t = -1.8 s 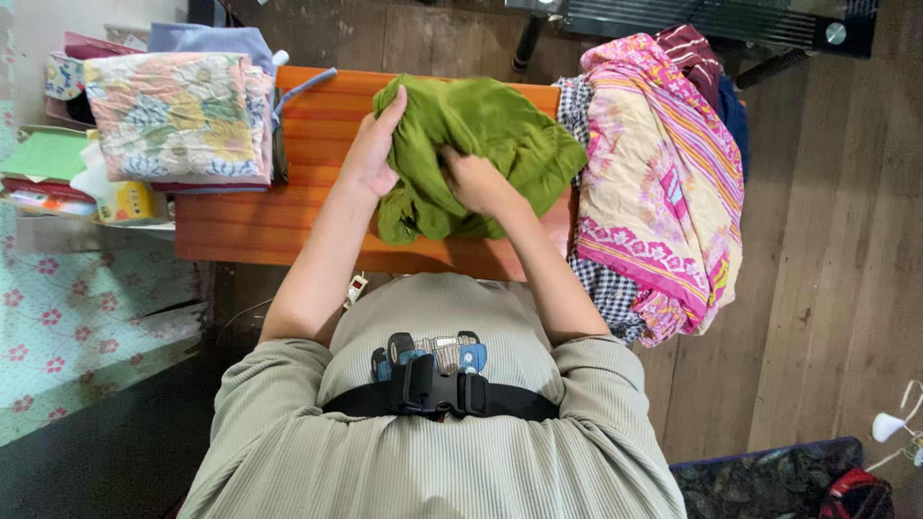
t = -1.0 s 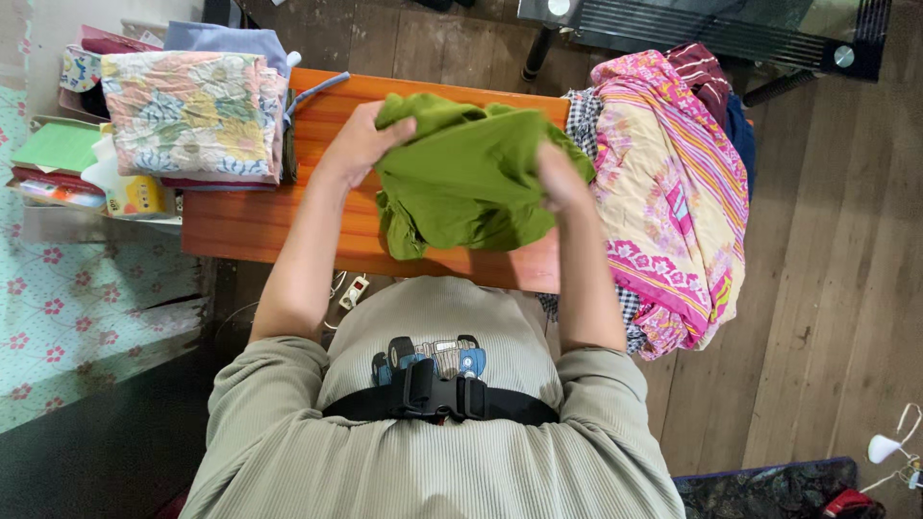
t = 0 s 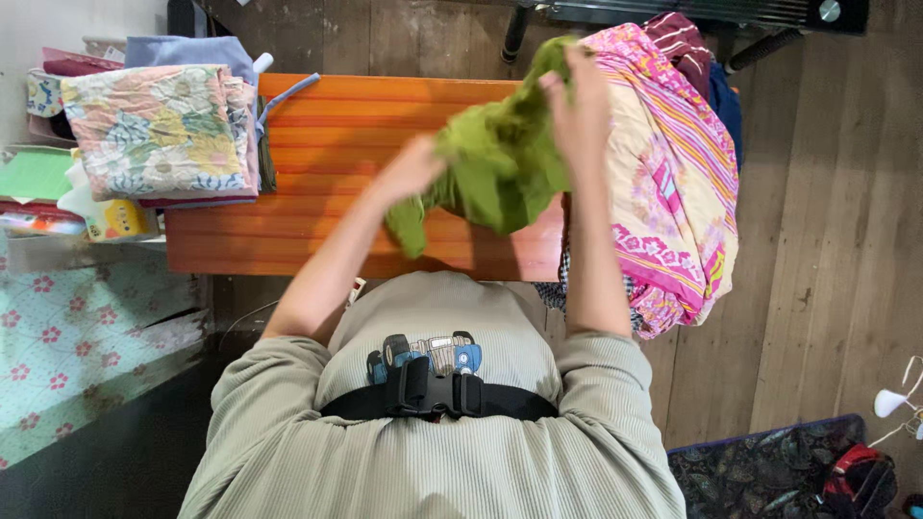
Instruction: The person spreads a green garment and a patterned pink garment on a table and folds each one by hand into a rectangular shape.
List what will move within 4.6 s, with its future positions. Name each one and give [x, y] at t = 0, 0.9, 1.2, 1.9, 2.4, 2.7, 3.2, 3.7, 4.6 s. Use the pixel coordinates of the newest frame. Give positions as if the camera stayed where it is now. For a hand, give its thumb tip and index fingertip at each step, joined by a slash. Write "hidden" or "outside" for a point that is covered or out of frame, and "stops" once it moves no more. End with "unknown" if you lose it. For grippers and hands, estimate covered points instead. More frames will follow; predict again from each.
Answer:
green garment: [493, 156] [465, 166] [464, 139] [464, 151] [470, 160] [425, 140] [453, 127] [427, 122] [444, 128]
left hand: [447, 161]/[463, 151] [392, 141]/[388, 120] [373, 104]/[406, 102] [374, 100]/[448, 112] [379, 122]/[466, 136] [292, 73]/[363, 69] [362, 66]/[428, 45] [426, 110]/[426, 95] [185, 145]/[169, 116]
right hand: [545, 77]/[568, 41] [482, 121]/[478, 113] [523, 64]/[530, 64] [444, 127]/[440, 129] [443, 155]/[430, 134] [515, 136]/[506, 127] [411, 230]/[403, 208] [446, 134]/[460, 116] [687, 9]/[664, 2]

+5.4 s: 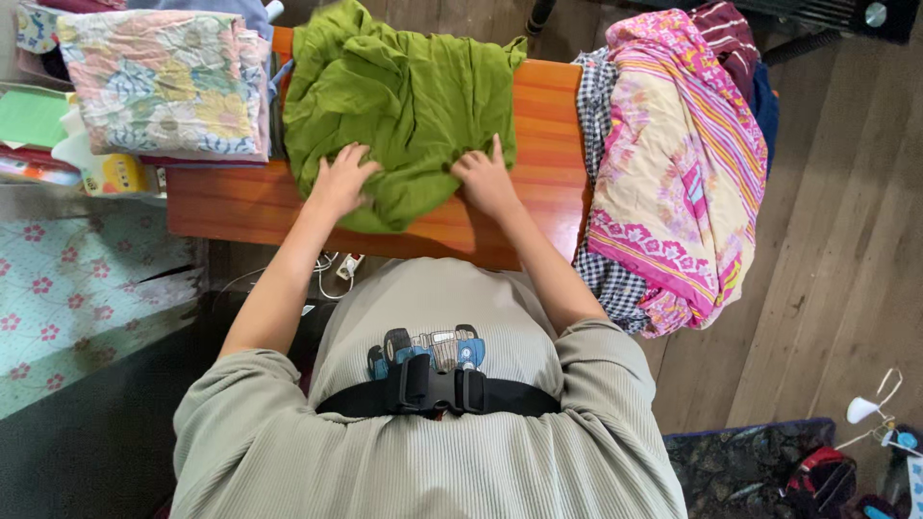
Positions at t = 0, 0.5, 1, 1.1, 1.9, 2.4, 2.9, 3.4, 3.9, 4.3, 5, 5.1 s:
green garment: [401, 118] [441, 109] [438, 94] [445, 91] [448, 116] [448, 107] [457, 119] [464, 114] [444, 127] [456, 118] [466, 125] [469, 141]
left hand: [371, 209]/[378, 164] [387, 69]/[387, 90] [333, 37]/[344, 56] [303, 30]/[315, 48] [368, 102]/[390, 91] [316, 84]/[314, 88] [502, 149]/[509, 132] [432, 15]/[429, 29] [342, 21]/[352, 57] [322, 33]/[350, 63] [373, 24]/outside [475, 110]/[441, 43]
right hand: [461, 185]/[456, 169] [519, 112]/[526, 102] [554, 141]/[556, 143] [568, 151]/[567, 158] [459, 142]/[466, 117] [583, 101]/[571, 109] [518, 159]/[517, 159] [514, 174]/[526, 150] [529, 127]/[540, 112] [632, 119]/[641, 116] [550, 70]/[540, 48] [511, 68]/[497, 39]

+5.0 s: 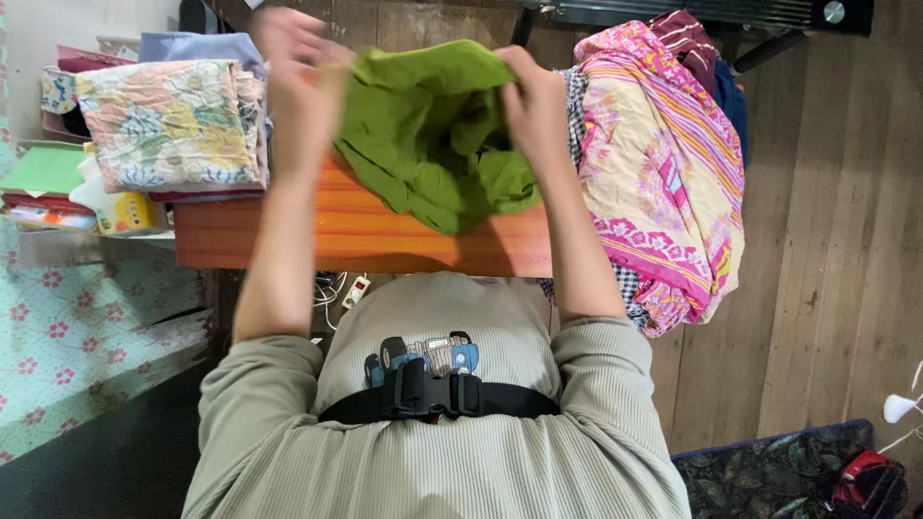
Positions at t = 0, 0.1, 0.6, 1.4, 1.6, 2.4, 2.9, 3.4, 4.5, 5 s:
green garment: [436, 133] [440, 147] [444, 128] [432, 113] [461, 129] [477, 127] [454, 103] [441, 102] [394, 121] [478, 42]
left hand: [342, 50]/[317, 28] [444, 119]/[405, 62] [355, 83]/[353, 57] [205, 70]/[206, 66] [268, 102]/[281, 111] [440, 207]/[430, 139] [186, 32]/[188, 20] [126, 16]/[145, 27] [102, 24]/[89, 37] unknown
right hand: [507, 76]/[494, 57] [469, 77]/[453, 51] [569, 75]/[560, 60] [695, 101]/[700, 67] [720, 70]/[713, 50] [565, 126]/[569, 94] [745, 95]/[724, 93] [778, 104]/[775, 80] [657, 218]/[649, 185] outside

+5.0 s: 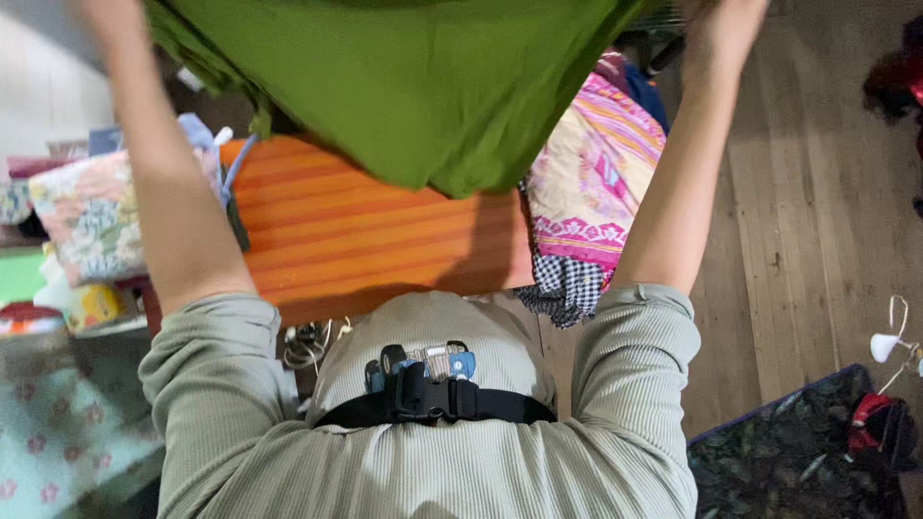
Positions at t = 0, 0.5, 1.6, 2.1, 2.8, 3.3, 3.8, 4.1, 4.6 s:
green garment: [411, 79] [468, 75] [453, 152] [460, 152] [451, 142] [463, 143] [450, 149] [446, 153] [437, 148]
right hand: outside [856, 166]/[851, 157] [626, 102]/[648, 82] [510, 158]/[525, 123] [426, 130]/[419, 116] [282, 196]/[278, 175] [279, 183]/[281, 177] [274, 179]/[277, 160] [277, 109]/[285, 108]

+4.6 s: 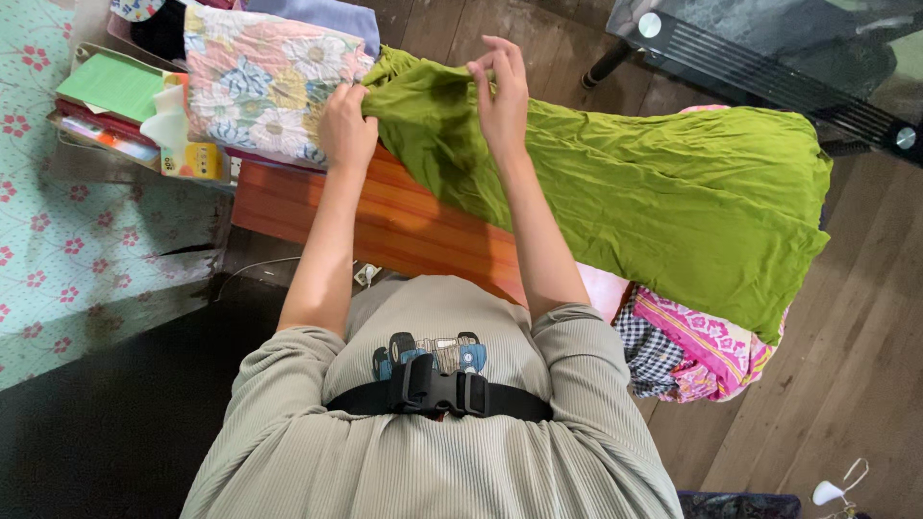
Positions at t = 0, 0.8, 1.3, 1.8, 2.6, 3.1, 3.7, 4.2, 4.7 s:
green garment: [606, 187] [597, 166] [597, 169] [592, 166] [604, 179] [616, 197] [612, 187] [590, 223] [579, 241]
left hand: [365, 115]/[364, 95] [340, 125]/[326, 108] [358, 127]/[340, 112] [416, 148]/[410, 134] [381, 133]/[381, 139] [438, 175]/[460, 150] [417, 133]/[435, 130] [371, 238]/[376, 237] [470, 213]/[478, 180]
right hand: [475, 69]/[483, 72] [474, 74]/[470, 63] [404, 69]/[410, 54] [403, 1]/outside [490, 215]/[492, 196] [645, 297]/[674, 263] [787, 295]/[787, 277] [750, 344]/[749, 331] [695, 261]/[708, 253]

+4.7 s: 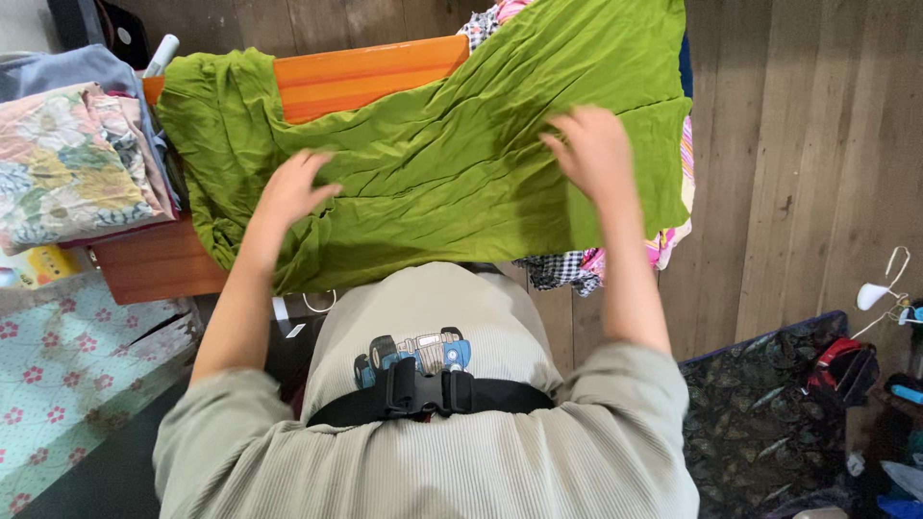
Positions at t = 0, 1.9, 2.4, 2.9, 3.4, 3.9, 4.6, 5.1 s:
green garment: [440, 173] [454, 184] [493, 189] [470, 193] [448, 213] [429, 195] [447, 197] [431, 191]
left hand: [336, 192]/[328, 156] [451, 141]/[451, 96] [442, 171]/[449, 157] [447, 186]/[447, 176] [421, 156]/[418, 149] [248, 106]/[241, 100] [282, 254]/[247, 232] [331, 177]/[314, 162]
right hand: [547, 142]/[557, 128] [684, 87]/[692, 58] [710, 182]/[719, 162] [645, 191]/[657, 168] [412, 166]/[413, 135] [437, 143]/[445, 138] [488, 188]/[493, 178] [573, 121]/[584, 109]

